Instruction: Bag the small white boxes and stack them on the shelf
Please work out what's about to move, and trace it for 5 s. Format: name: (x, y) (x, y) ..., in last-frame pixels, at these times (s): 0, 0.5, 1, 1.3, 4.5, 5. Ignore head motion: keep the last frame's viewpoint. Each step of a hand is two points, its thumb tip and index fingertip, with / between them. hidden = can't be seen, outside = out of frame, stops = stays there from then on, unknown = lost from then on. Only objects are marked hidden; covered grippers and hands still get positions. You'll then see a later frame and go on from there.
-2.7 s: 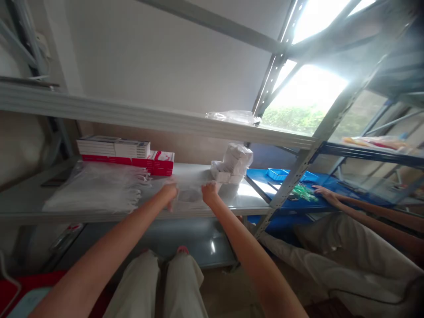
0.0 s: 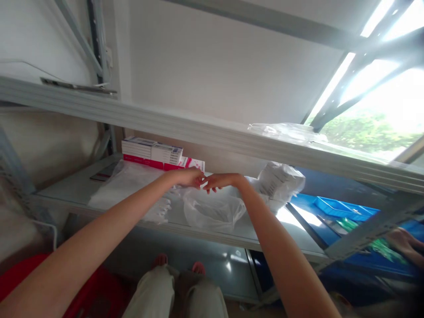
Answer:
stack of small white boxes: (167, 154) (176, 160) (188, 168) (223, 196) (216, 214) (208, 211)

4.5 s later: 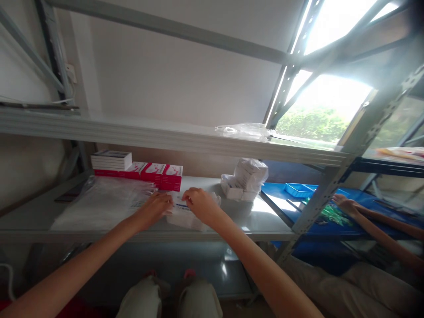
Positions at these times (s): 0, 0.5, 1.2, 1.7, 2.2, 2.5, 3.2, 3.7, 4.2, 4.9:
left hand: (170, 212)/(171, 215) (164, 224)/(164, 232) (160, 186)/(158, 183) (170, 175)/(167, 175) (204, 186)/(204, 187) (203, 186)/(203, 189) (189, 185)/(190, 189) (191, 197)/(191, 198) (189, 191)/(192, 192) (180, 193)/(183, 184)
right hand: (190, 203)/(184, 202) (185, 221)/(178, 192) (220, 185)/(222, 165) (208, 174)/(207, 181) (196, 181)/(197, 189) (192, 192)/(196, 196) (192, 190)/(194, 196) (192, 195)/(192, 200) (198, 193)/(195, 196) (201, 223)/(197, 223)

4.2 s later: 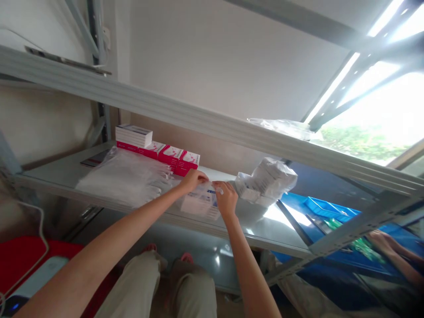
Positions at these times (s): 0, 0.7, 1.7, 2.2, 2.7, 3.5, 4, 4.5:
stack of small white boxes: (201, 202) (201, 202) (198, 215) (236, 205) (263, 188) (259, 185) stops
clear plastic bag: (201, 199) (199, 201) (199, 215) (235, 206) (263, 186) (259, 185) stops
left hand: (206, 182)/(209, 183) (196, 181)/(200, 173) (186, 222)/(188, 218) unknown
right hand: (216, 186)/(212, 187) (215, 217)/(210, 216) (212, 221)/(209, 215) (243, 217)/(242, 209) (269, 188)/(276, 185) (264, 194)/(265, 188) (288, 200)/(296, 199) (284, 193)/(276, 189)

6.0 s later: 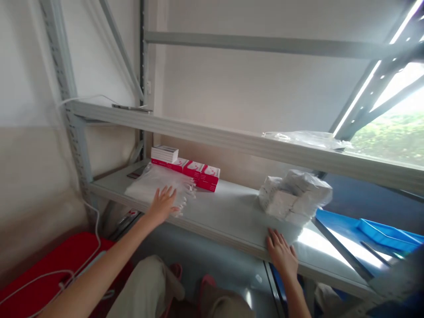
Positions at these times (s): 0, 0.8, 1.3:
clear plastic bag: (159, 185) (169, 194) (193, 190)
left hand: (179, 207)/(181, 194) (182, 185)/(185, 190) (212, 194)/(215, 202)
right hand: (269, 240)/(268, 229) (249, 225)/(255, 210) (213, 202)/(215, 189)

